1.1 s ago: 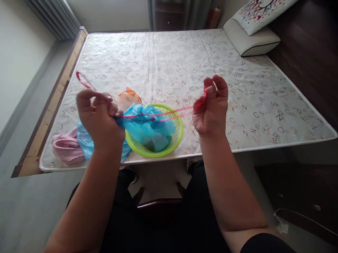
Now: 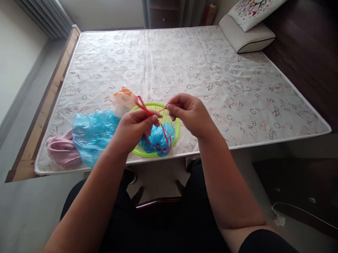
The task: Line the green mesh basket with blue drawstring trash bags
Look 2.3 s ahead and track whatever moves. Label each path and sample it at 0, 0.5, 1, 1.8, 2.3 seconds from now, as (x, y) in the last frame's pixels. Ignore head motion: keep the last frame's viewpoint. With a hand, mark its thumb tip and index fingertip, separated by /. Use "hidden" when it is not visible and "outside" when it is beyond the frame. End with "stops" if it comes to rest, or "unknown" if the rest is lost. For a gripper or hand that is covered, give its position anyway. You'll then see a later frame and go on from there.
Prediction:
filled blue drawstring bag: (158, 138) (154, 140) (156, 139) (155, 131) (155, 128)
left hand: (158, 116)/(158, 117) (152, 109)/(147, 110) (158, 119)/(156, 119) (139, 107)/(138, 111) (120, 108)/(119, 113)
right hand: (165, 106)/(168, 109) (149, 122)/(154, 124) (151, 122)/(152, 115) (186, 89)/(184, 99) (199, 89)/(196, 100)

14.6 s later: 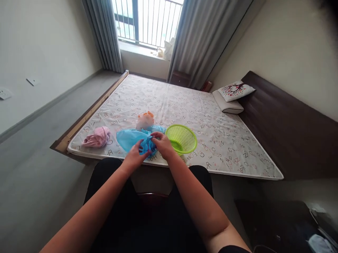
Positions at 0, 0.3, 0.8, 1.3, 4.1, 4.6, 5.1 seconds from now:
empty blue drawstring bag: (135, 141) (153, 154) (164, 159) (166, 157) (180, 144) (177, 140) (169, 149)
left hand: (149, 150)/(142, 140) (147, 140)/(146, 137) (153, 136)/(152, 136) (156, 133)/(151, 133) (170, 133)/(168, 135) (162, 133)/(159, 134) (156, 134)/(153, 134)
right hand: (150, 137)/(149, 136) (163, 140)/(161, 136) (180, 135)/(180, 135) (186, 156)/(186, 145) (198, 142)/(199, 142) (195, 137)/(197, 138) (188, 141)/(187, 141)

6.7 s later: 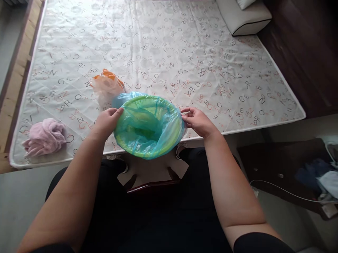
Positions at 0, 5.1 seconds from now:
empty blue drawstring bag: (149, 127) (144, 121)
green mesh basket: (148, 127) (134, 123)

